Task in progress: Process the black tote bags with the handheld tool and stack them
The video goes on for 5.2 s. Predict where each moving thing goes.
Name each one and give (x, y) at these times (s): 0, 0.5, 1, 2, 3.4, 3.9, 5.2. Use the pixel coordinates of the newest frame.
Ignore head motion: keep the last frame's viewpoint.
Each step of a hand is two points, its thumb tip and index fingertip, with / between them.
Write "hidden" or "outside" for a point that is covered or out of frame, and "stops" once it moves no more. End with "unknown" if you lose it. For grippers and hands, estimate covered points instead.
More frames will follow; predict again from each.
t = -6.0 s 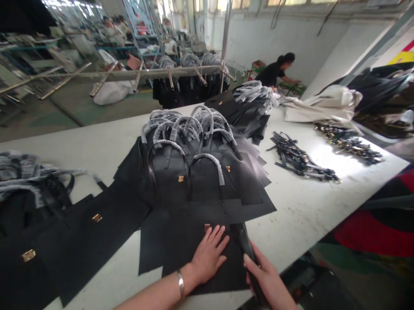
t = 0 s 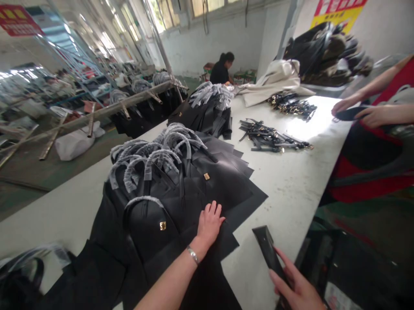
black handheld electric trimmer: (271, 258) hidden hidden (254, 281) (267, 258) (255, 286) (276, 272)
black tote bag with gold clasp: (175, 238) (176, 248) (174, 244) (171, 257) (174, 256) (174, 257) (174, 248)
left hand: (221, 216)/(221, 206) (233, 243)/(231, 244) (236, 252)/(232, 249) (215, 254)/(218, 238) (215, 254)/(217, 239) (217, 253)/(218, 239) (236, 247)/(238, 245)

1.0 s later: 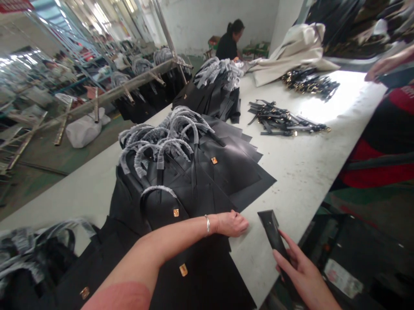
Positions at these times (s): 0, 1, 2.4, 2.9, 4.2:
black handheld electric trimmer: hidden (259, 253) (273, 234) (260, 257) (282, 246)
black tote bag with gold clasp: (184, 220) (183, 231) (185, 230) (185, 231) (185, 223)
left hand: (242, 229)/(238, 226) (222, 230)/(225, 217) (223, 229)/(225, 218) (225, 229)/(226, 218) (242, 224)/(244, 223)

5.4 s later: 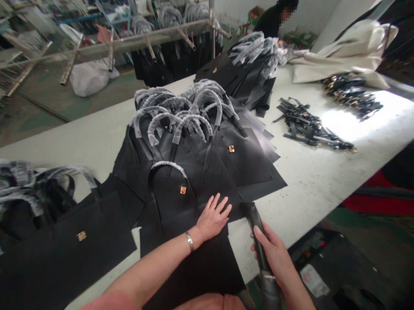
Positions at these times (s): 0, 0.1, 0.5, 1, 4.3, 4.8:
black handheld electric trimmer: (261, 241) (263, 245) (273, 234) (259, 229) (264, 258) (267, 258)
left hand: (229, 218)/(231, 207) (228, 218)/(231, 206) (228, 219)/(231, 207) (228, 219)/(231, 207) (234, 188)/(235, 192) (246, 214)/(245, 214)
right hand: (255, 231)/(257, 222) (256, 234)/(257, 225) (264, 223)/(269, 216) (249, 215)/(253, 209) (264, 274)/(265, 249) (267, 275)/(268, 250)

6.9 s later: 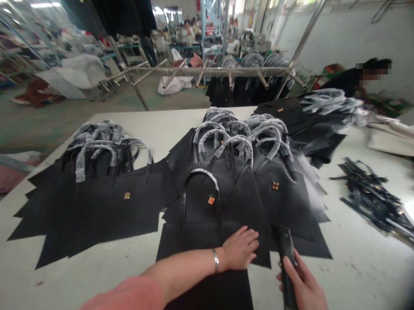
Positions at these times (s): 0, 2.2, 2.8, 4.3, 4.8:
black handheld electric trimmer: (287, 263) hidden (337, 280) hidden hidden
black tote bag with gold clasp: (213, 219) (222, 207) stops
left hand: (256, 258)/(259, 244) (312, 235)/(308, 236) (304, 230)/(312, 232) (325, 215)/(320, 218) (330, 212)/(327, 214)

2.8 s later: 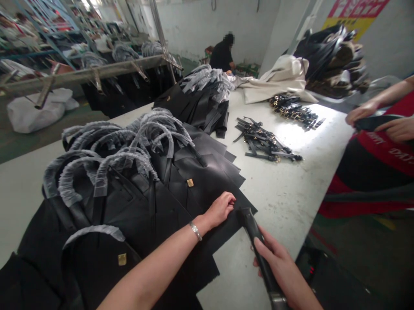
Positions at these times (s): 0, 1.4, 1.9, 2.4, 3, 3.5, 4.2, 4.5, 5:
black handheld electric trimmer: (259, 245) hidden hidden (271, 215) (271, 211) (269, 208) (267, 205) (268, 208) (270, 212)
left hand: (232, 207)/(236, 204) (241, 179)/(240, 183) (242, 174)/(243, 176) (243, 178)/(241, 179) (247, 182)/(244, 183) (238, 187)/(235, 178) (239, 172)/(238, 174) (242, 173)/(238, 174) (239, 169)/(238, 170)

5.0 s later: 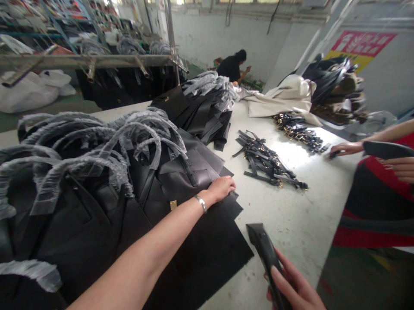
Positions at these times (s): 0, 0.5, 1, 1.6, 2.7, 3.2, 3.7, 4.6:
black handheld electric trimmer: (269, 260) (271, 267) (275, 262) (271, 255) hidden hidden outside outside
black tote bag with gold clasp: (27, 298) (27, 298) (27, 298) (27, 298) hidden outside outside outside
black tote bag with gold clasp: outside outside outside outside outside outside outside (204, 309)
left hand: (235, 190)/(234, 191) (238, 194)/(234, 195) (246, 215)/(243, 219) (235, 228)/(234, 220) outside outside outside outside

